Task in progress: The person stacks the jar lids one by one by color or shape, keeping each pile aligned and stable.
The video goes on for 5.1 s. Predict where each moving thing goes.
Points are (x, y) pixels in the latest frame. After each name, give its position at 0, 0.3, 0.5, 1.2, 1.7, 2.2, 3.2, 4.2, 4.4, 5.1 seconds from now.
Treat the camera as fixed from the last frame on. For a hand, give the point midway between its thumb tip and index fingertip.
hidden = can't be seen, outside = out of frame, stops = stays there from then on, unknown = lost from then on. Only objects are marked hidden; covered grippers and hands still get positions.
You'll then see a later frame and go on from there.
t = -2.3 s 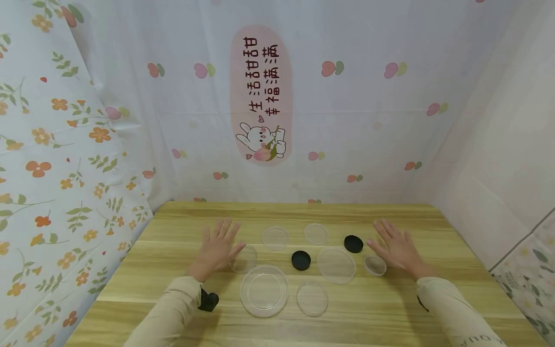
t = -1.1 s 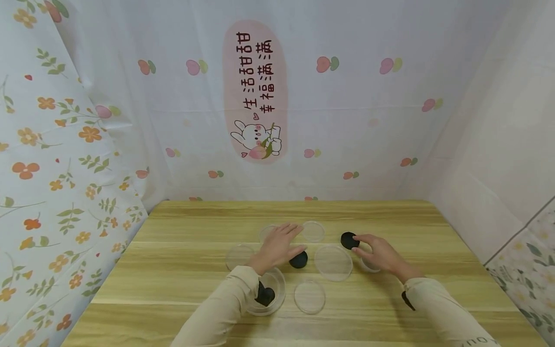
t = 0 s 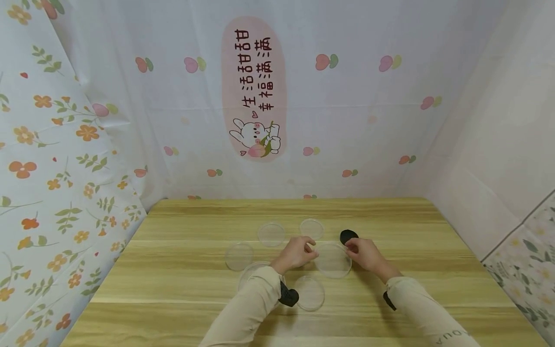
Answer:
large clear plastic lid: (332, 260) (332, 260) (332, 260) (333, 261) (334, 262) (332, 253) (312, 246) (279, 256) (275, 260) (264, 276)
left hand: (320, 251) (320, 252) (321, 254) (321, 256) (321, 257) (319, 247) (298, 238) (269, 247) (264, 250) (254, 263)
right hand: (350, 250) (349, 252) (350, 252) (351, 254) (351, 253) (351, 246) (330, 237) (295, 244) (291, 248) (279, 259)

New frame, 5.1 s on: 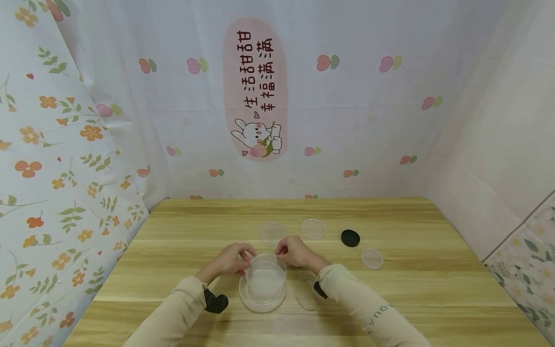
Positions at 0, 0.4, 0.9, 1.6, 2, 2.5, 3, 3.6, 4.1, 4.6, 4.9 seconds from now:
left hand: (256, 262) (252, 268) (251, 271) (250, 271) (248, 267) (244, 254) (238, 246) (231, 251) (232, 252) (232, 246) (237, 244)
right hand: (280, 258) (277, 264) (276, 267) (276, 268) (276, 265) (271, 252) (259, 244) (254, 248) (256, 250) (256, 244) (261, 240)

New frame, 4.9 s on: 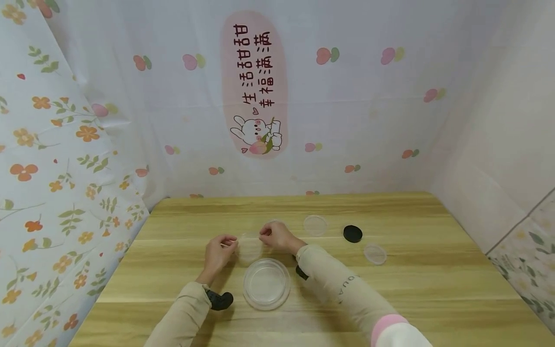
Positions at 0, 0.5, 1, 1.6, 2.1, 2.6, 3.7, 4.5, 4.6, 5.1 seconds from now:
medium clear plastic lid: (249, 248) (260, 252) (265, 262) (263, 272) (264, 278) (264, 279) stops
left hand: (239, 243) (249, 245) (255, 254) (254, 265) (256, 269) (256, 269) (257, 259) (265, 241) (266, 238) (267, 232)
right hand: (262, 238) (271, 242) (277, 250) (273, 261) (275, 264) (275, 265) (279, 259) (289, 236) (289, 232) (288, 226)

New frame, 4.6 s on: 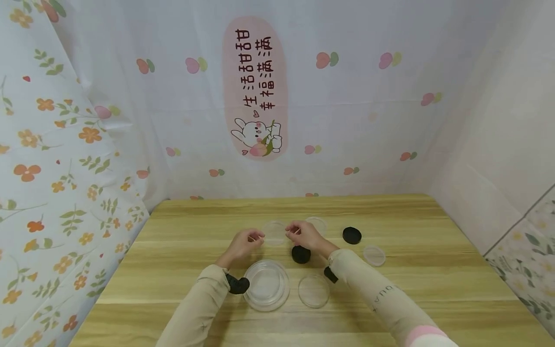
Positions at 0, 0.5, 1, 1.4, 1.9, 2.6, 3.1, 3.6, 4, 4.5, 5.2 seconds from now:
medium clear plastic lid: (275, 232) (275, 232) (275, 233) (274, 234) (273, 237) (271, 242) (271, 242) (267, 238) (267, 236) (267, 244) (267, 255)
left hand: (266, 239) (267, 233) (266, 235) (267, 237) (263, 240) (261, 242) (261, 242) (259, 236) (258, 232) (259, 238) (259, 250)
right hand: (289, 233) (287, 227) (286, 229) (289, 232) (289, 237) (287, 239) (285, 238) (282, 232) (281, 229) (283, 236) (280, 249)

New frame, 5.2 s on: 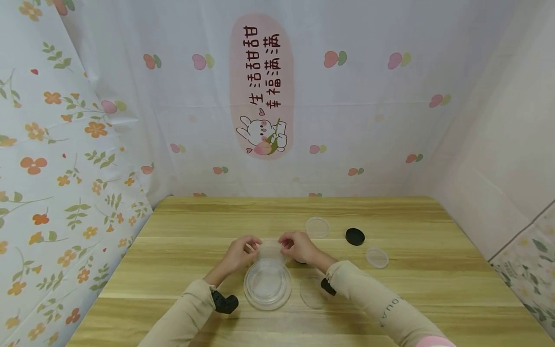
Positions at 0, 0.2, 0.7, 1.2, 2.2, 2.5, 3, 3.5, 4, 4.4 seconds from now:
medium clear plastic lid: (271, 254) (268, 259) (268, 270) (267, 276) (268, 277) stops
left hand: (262, 249) (262, 251) (259, 258) (259, 263) (261, 263) (261, 260) (267, 252) (284, 238) (299, 225) (305, 228)
right hand: (283, 249) (281, 251) (278, 259) (278, 264) (279, 265) (280, 263) (299, 257) (321, 247) (329, 231) (333, 223)

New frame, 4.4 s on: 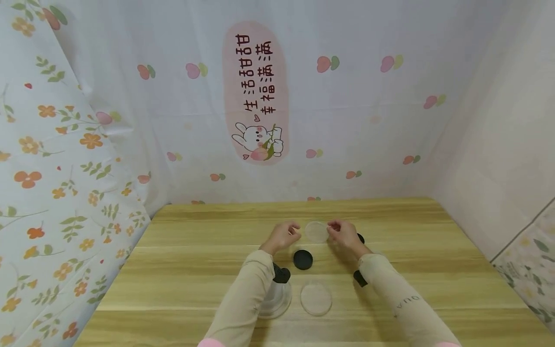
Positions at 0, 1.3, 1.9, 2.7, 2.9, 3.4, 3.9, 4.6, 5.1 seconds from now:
small clear plastic lid: (317, 231) (309, 233) (294, 236) (281, 242) (280, 242) (280, 240) (280, 241) (273, 251) (268, 259)
left hand: (303, 232) (304, 235) (286, 236) (273, 240) (273, 239) (272, 237) (272, 240) (265, 246) (261, 254)
right hand: (332, 227) (321, 229) (304, 231) (293, 237) (293, 237) (292, 233) (292, 237) (287, 245) (281, 252)

